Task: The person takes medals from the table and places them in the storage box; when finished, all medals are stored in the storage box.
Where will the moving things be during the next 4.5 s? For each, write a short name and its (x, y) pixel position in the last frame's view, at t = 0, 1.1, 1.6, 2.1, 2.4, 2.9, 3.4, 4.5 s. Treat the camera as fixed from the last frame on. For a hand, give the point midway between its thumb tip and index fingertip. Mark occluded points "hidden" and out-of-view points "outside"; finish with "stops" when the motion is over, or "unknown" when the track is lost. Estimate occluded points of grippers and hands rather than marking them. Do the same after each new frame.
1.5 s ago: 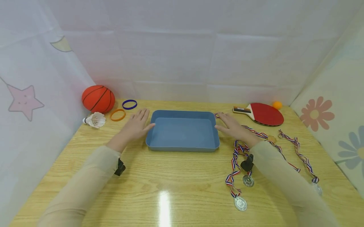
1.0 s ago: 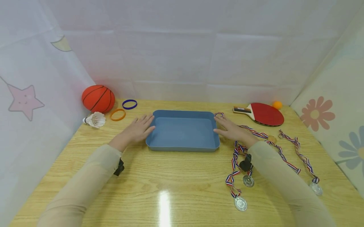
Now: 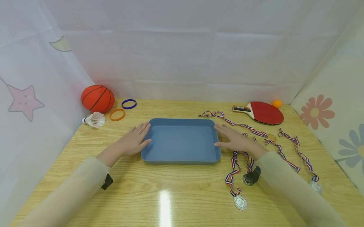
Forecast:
blue storage tray: (181, 141) (180, 150) stops
silver medal with striped ribbon: (241, 202) (241, 202) (241, 202) (241, 202) (241, 202) (240, 201) (239, 199) (263, 130)
right hand: (210, 135) (212, 144) (224, 156) (235, 192) (233, 198) (231, 196) (231, 192) (260, 124)

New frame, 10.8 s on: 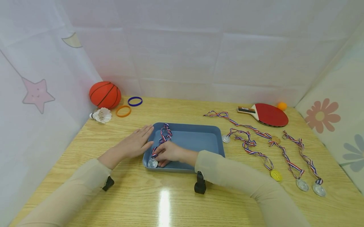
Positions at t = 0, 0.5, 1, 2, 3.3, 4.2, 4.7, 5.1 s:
silver medal with striped ribbon: (226, 139) (226, 139) (226, 139) (226, 139) (229, 141) (250, 127) (263, 115) (261, 109)
right hand: (150, 158) (155, 152) (179, 140) (225, 135) (225, 138) (244, 121) (258, 107) (255, 101)

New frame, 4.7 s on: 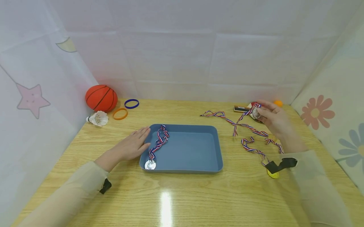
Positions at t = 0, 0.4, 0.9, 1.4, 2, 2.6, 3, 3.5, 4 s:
silver medal with striped ribbon: (257, 113) (254, 107) (229, 107) (197, 113) (171, 132) (167, 158) (162, 165) stops
right hand: (252, 106) (248, 100) (223, 100) (189, 106) (164, 125) (161, 153) (156, 161) stops

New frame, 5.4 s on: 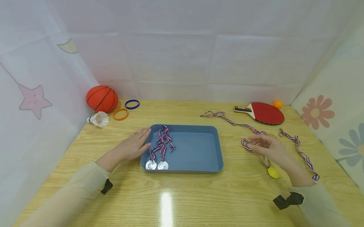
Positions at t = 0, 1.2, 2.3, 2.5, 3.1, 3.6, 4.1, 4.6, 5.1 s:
gold medal with striped ribbon: (273, 172) (273, 171) (277, 152) (274, 148) (267, 129) (266, 112) (253, 105) (221, 114) (192, 126)
right hand: (245, 143) (265, 171) (269, 145) (266, 141) (262, 123) (263, 105) (250, 99) (216, 108) (187, 120)

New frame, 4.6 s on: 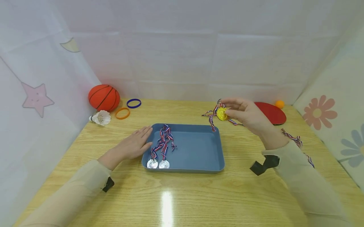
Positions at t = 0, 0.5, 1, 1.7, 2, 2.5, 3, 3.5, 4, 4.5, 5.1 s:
gold medal with striped ribbon: (222, 113) (194, 125) (183, 139) (178, 164) stops
right hand: (218, 108) (189, 119) (176, 134) (171, 160) (170, 162) (170, 162) (173, 159) (188, 149) (225, 130) (260, 123) (267, 133)

